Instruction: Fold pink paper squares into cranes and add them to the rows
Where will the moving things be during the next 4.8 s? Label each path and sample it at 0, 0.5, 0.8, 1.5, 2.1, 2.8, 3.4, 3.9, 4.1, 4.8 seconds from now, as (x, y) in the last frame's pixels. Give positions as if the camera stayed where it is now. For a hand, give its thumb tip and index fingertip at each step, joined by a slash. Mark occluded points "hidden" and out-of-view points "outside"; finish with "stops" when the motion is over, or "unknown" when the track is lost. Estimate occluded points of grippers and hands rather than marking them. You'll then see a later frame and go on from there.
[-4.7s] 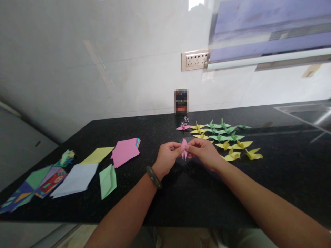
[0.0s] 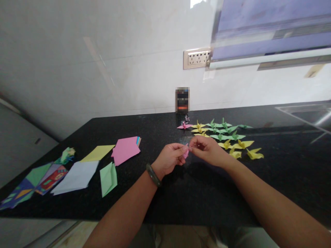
pink paper crane: (186, 152) (185, 148) (185, 148) (186, 146) (186, 148) (185, 145) (185, 147) stops
left hand: (190, 148)/(188, 153) (188, 146)/(186, 151) (189, 146)/(186, 149) (189, 146)/(187, 147) (188, 146)/(185, 148) (189, 146)/(186, 145) (185, 144)/(185, 143) (187, 143)/(188, 148) (189, 145)/(188, 150) (187, 147)/(189, 153)
right hand: (190, 149)/(192, 150) (191, 148)/(190, 150) (191, 148)/(188, 150) (191, 148)/(189, 151) (191, 150)/(189, 154) (187, 145)/(188, 148) (184, 146)/(184, 150) (186, 146)/(187, 145) (186, 146)/(187, 145) (188, 145)/(190, 150)

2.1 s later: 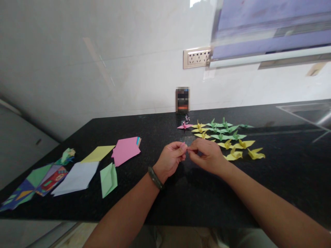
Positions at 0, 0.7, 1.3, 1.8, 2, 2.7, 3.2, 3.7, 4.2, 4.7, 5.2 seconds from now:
pink paper crane: (186, 149) (186, 145) (185, 147) (188, 148) (188, 148) (188, 148) (187, 143) (188, 142) (189, 141) (187, 140) (186, 138)
left hand: (189, 146)/(186, 148) (190, 146)/(186, 146) (186, 144)/(185, 143) (188, 144)/(188, 148) (189, 145)/(189, 150) (187, 147)/(190, 154) (185, 145)/(187, 152) (185, 145)/(188, 151) (183, 145)/(185, 150) (180, 141)/(182, 149) (177, 138)/(176, 143)
right hand: (191, 150)/(190, 155) (188, 145)/(189, 148) (184, 146)/(184, 150) (186, 146)/(188, 146) (187, 146)/(187, 145) (188, 145)/(191, 150) (190, 139)/(191, 148) (192, 138)/(194, 146) (194, 137)/(197, 145) (195, 137)/(196, 142) (195, 136)/(199, 140)

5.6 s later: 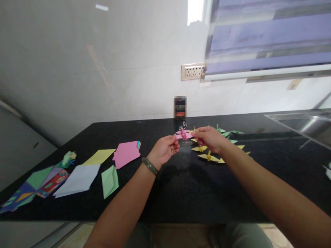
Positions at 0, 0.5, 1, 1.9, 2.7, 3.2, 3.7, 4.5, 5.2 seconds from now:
pink paper square: (127, 154) (127, 154) (127, 154) (127, 154) (125, 152) (124, 151) (130, 153) (175, 152) (179, 151)
left hand: (177, 135)/(176, 140) (179, 134)/(176, 136) (181, 136)/(179, 135) (179, 133)/(177, 133) (94, 235)/(97, 239) (93, 243)/(99, 247) (111, 210)/(121, 206) (174, 143)/(179, 144) (177, 151)/(177, 145)
right hand: (190, 133)/(197, 137) (191, 133)/(191, 133) (192, 132)/(192, 133) (190, 123)/(193, 125) unknown

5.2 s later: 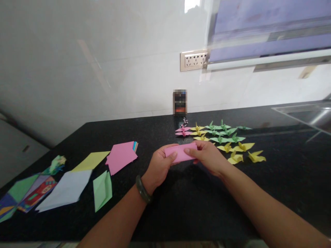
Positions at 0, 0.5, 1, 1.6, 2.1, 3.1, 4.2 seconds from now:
left hand: (179, 154)/(178, 146) (180, 153)/(177, 153) (177, 151)/(175, 156) (177, 150)/(176, 155) (177, 150)/(177, 155) (175, 150)/(175, 154) (178, 153)/(179, 155)

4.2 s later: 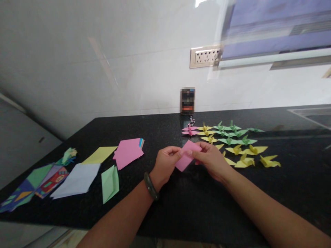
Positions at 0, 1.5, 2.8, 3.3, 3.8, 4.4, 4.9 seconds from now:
pink paper square: (187, 156) (187, 161) (183, 153) (189, 155) (181, 154) (185, 152) (180, 151)
left hand: (185, 152)/(185, 154) (187, 159)/(188, 160) (175, 147)/(175, 152) (170, 140)/(171, 142) (174, 142)/(173, 148) (184, 148)/(188, 152) (181, 145)/(184, 143)
right hand: (187, 151)/(189, 152) (190, 157)/(189, 161) (202, 146)/(201, 148) (193, 151)/(194, 157) (193, 150)/(196, 156) (191, 145)/(193, 154) (188, 159)/(183, 161)

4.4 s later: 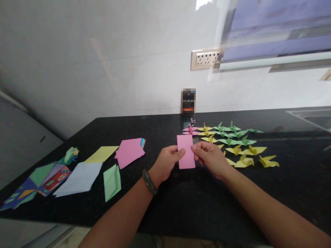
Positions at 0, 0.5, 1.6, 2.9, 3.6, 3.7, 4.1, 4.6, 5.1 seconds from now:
left hand: (185, 148)/(189, 151) (182, 145)/(185, 143) (186, 150)/(186, 149) (183, 148)/(183, 152) (182, 149)/(182, 152) (183, 149)/(182, 152) (183, 150)/(182, 154) (181, 147)/(182, 150) (182, 147)/(182, 150)
right hand: (192, 145)/(194, 153) (189, 159)/(184, 160) (187, 151)/(189, 150) (190, 153)/(190, 150) (188, 160)/(185, 155) (188, 160)/(184, 155) (184, 164)/(188, 166) (183, 156)/(185, 153) (189, 155)/(190, 160)

